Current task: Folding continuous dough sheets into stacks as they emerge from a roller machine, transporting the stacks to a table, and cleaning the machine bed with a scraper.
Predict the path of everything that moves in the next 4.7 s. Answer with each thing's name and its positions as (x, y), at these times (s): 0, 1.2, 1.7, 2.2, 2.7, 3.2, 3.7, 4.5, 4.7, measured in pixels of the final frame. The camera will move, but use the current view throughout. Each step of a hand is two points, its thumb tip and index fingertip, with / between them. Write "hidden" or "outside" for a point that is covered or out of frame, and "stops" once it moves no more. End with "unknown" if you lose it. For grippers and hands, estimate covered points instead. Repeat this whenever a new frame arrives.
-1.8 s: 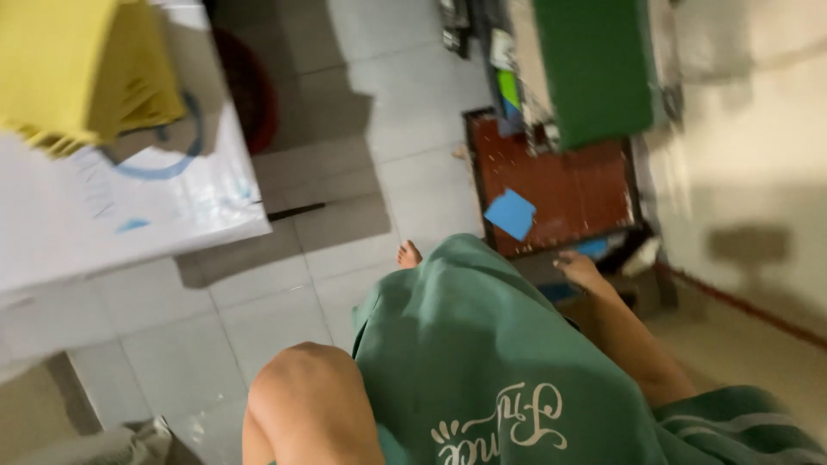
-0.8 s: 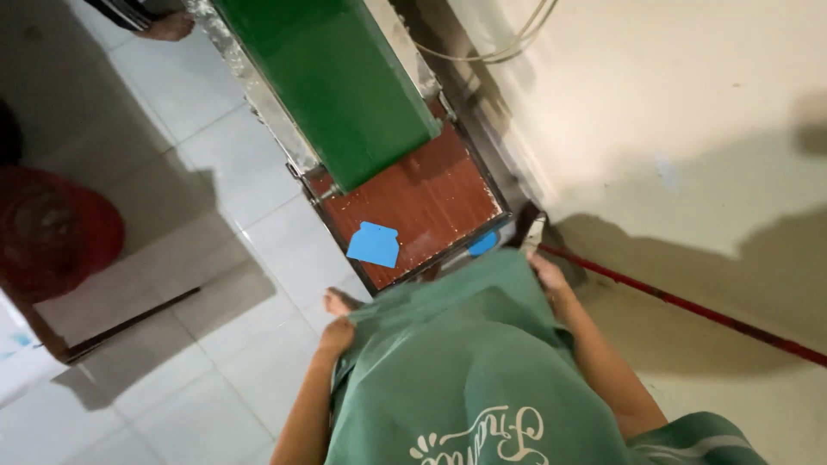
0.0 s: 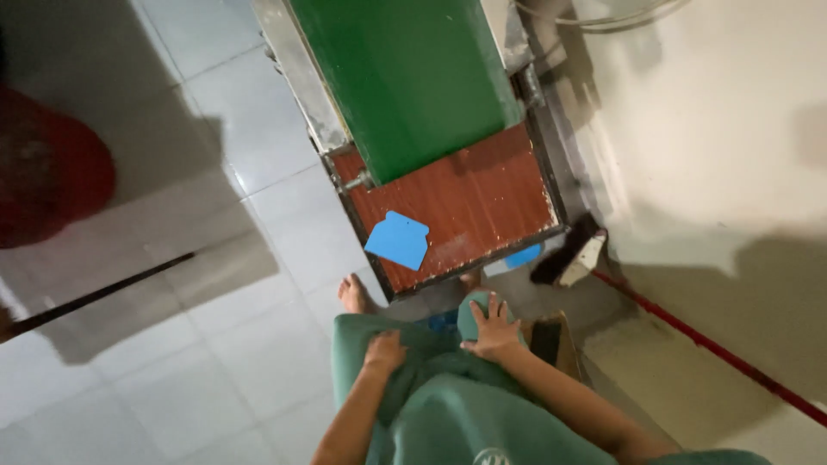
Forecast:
blue plastic scraper: (398, 240) (407, 258) (400, 245) (401, 245) (465, 169) (437, 134) (408, 212) (390, 144) (378, 163)
left hand: (410, 352)/(400, 340) (401, 268)/(390, 255) (371, 236)/(365, 224) (365, 211)/(350, 199) (344, 217)/(336, 207) (346, 216)/(340, 205) (341, 219)/(335, 209) (348, 215)/(342, 204) (347, 214)/(341, 204)
right hand: (463, 346)/(473, 305) (456, 295)/(455, 291) (419, 242)/(426, 220) (400, 247)/(406, 218) (465, 177)/(478, 173) (413, 146)/(409, 141) (426, 212)/(413, 217) (387, 147)/(391, 150) (385, 172)/(380, 171)

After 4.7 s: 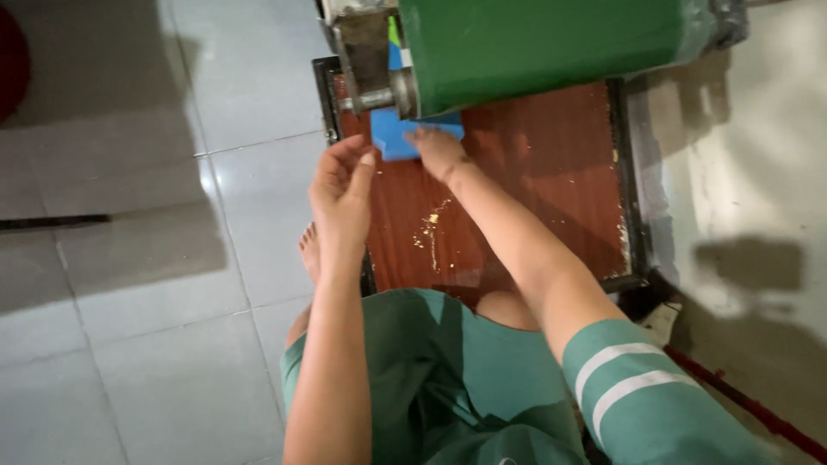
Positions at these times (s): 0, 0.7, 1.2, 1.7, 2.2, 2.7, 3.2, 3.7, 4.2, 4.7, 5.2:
blue plastic scraper: (411, 133) (537, 166) (605, 158) (610, 178) (504, 200) (470, 188) (578, 126) (390, 121) (442, 226) (457, 186) (529, 124)
left hand: (368, 159)/(362, 139) (375, 161)/(367, 141) (375, 162)/(368, 145) (378, 162)/(372, 145) (375, 160)/(369, 141) (368, 163)/(361, 144) (354, 175)/(347, 154) (356, 171)/(351, 151) (347, 170)/(343, 151) (350, 174)/(346, 155) (346, 178)/(342, 159)
right hand: (419, 145)/(411, 145) (525, 182)/(530, 175) (594, 187)/(599, 182) (591, 215)/(603, 204) (523, 236)/(526, 228) (498, 223)/(499, 225) (535, 112)/(539, 111) (413, 137)/(408, 131) (463, 231)/(446, 235) (456, 200)/(453, 205) (525, 141)/(522, 128)

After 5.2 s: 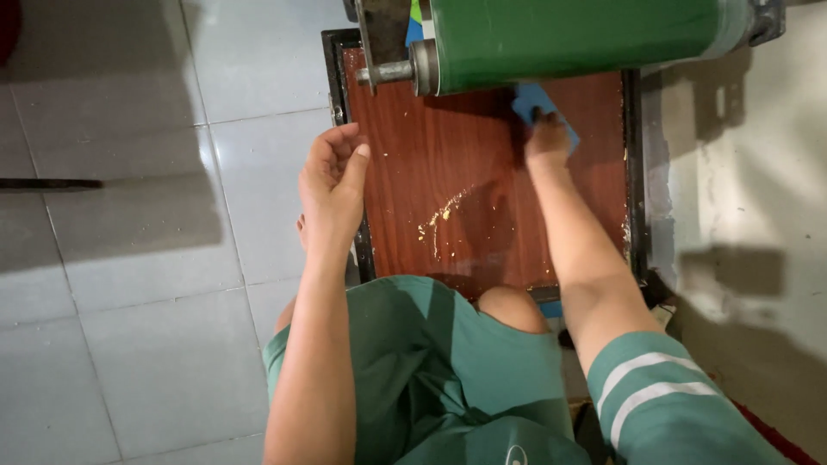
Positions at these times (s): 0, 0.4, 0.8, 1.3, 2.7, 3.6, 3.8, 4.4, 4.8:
blue plastic scraper: (543, 114) (466, 235) (578, 210) (494, 216) (499, 217) (533, 249) (555, 249) (567, 239) (571, 241)
small yellow dough scrap: hidden hidden hidden hidden hidden (608, 38) (608, 38) (519, 170) (545, 206)
left hand: (361, 151)/(358, 131) (370, 162)/(368, 142) (414, 258)/(387, 218) (468, 236)/(441, 200) (421, 171)/(413, 155) (438, 148)/(463, 145) (486, 119)/(523, 119) (484, 143)/(498, 148) (549, 230)/(547, 231)
right hand: (537, 131)/(536, 118) (476, 244)/(460, 236) (573, 221)/(585, 204) (500, 227)/(510, 207) (502, 234)/(505, 218) (528, 258)/(537, 247) (553, 259)/(565, 253) (566, 251)/(571, 243) (563, 252)/(569, 244)

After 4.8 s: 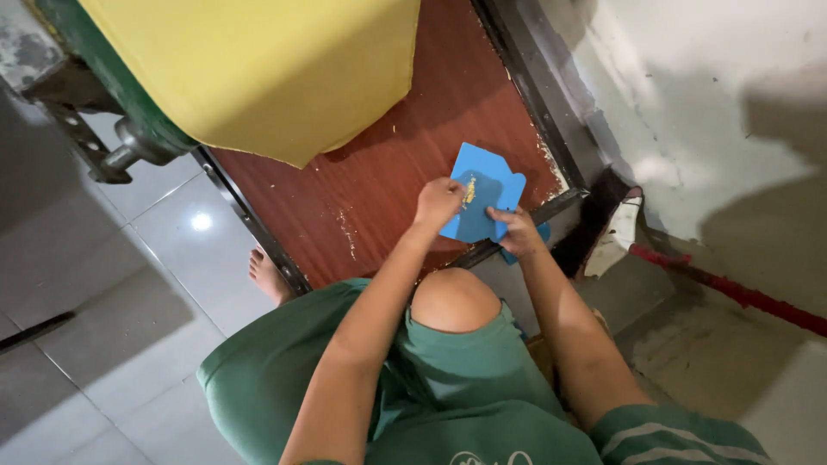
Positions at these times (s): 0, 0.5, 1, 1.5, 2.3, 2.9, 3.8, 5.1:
blue plastic scraper: (483, 194) (481, 192) (470, 196) (470, 196) (470, 196) (484, 195) (439, 166) (486, 221)
long yellow dough sheet: (271, 75) (271, 75) (271, 75) (307, 84) (331, 106) (315, 102) (332, 95) (346, 104)
small yellow dough scrap: (410, 187) (475, 195) (475, 193) (475, 193) (475, 193) (478, 197) hidden hidden
left hand: (463, 189)/(462, 191) (450, 184)/(446, 180) (290, 174)/(244, 155) (316, 168)/(311, 169) (344, 194)/(324, 203) (460, 216)/(448, 212) (342, 195)/(343, 195) (350, 197)/(335, 210)
right hand: (479, 207)/(487, 195) (481, 209)/(489, 198) (469, 161)/(500, 130) (413, 110)/(416, 110) (443, 143)/(452, 130) (502, 205)/(518, 208) (462, 168)/(475, 158) (425, 152)/(442, 144)

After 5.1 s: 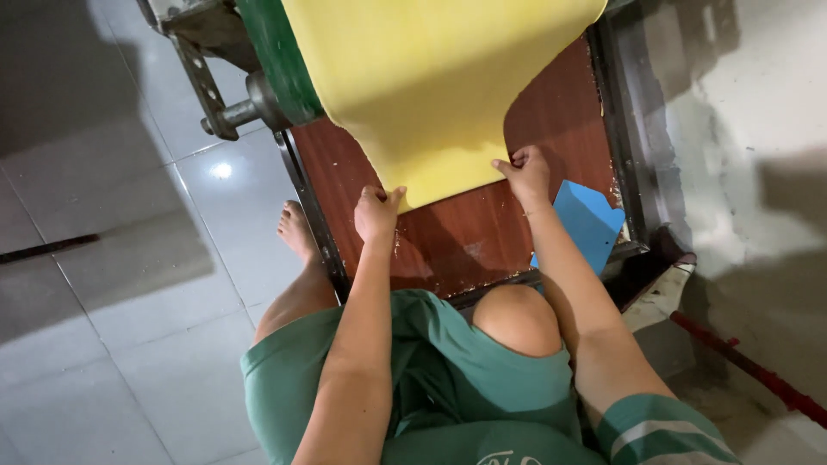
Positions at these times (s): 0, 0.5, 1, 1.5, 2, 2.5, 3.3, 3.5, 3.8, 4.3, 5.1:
long yellow dough sheet: (426, 97) (434, 78) (437, 90) (445, 92) (445, 92) (437, 96) (433, 94) (433, 94) (439, 97) (440, 113) (438, 115)
left hand: (407, 190)/(387, 200) (373, 159)/(344, 145) (372, 146)/(356, 152) (384, 162)/(365, 177) (398, 168)/(382, 174) (397, 195)/(367, 179) (388, 153)/(341, 124) (387, 133)/(368, 113) (384, 140)/(379, 120) (387, 153)/(383, 149) (399, 186)/(378, 181)
right hand: (492, 164)/(512, 160) (499, 139)/(538, 106) (538, 91)/(543, 70) (501, 142)/(530, 134) (494, 153)/(519, 140) (488, 165)/(505, 170) (502, 109)/(527, 63) (518, 88)/(547, 58) (537, 77)/(559, 65) (525, 96)/(532, 83) (487, 152)/(503, 152)

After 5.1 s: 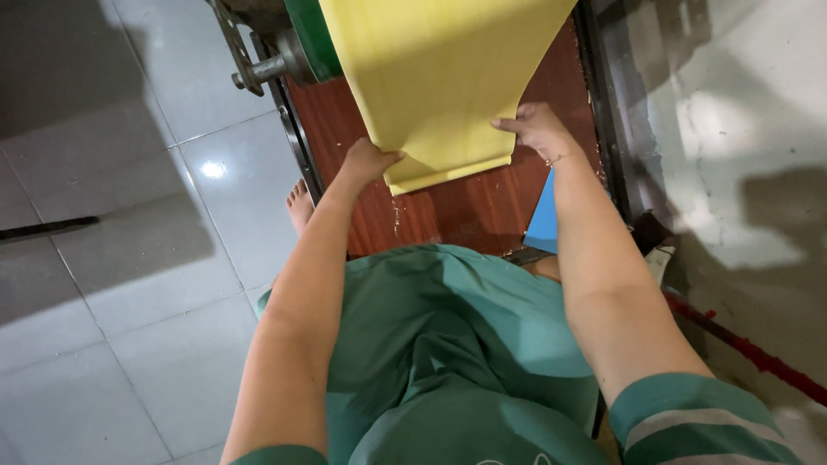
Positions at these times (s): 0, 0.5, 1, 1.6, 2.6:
left hand: (405, 155)/(384, 152) (399, 181)/(382, 184) (398, 199)/(384, 193) (388, 139)/(337, 107) (403, 133)/(382, 155)
right hand: (489, 122)/(503, 123) (494, 146)/(507, 147) (497, 151)/(504, 148) (501, 102)/(527, 93) (512, 105)/(508, 90)

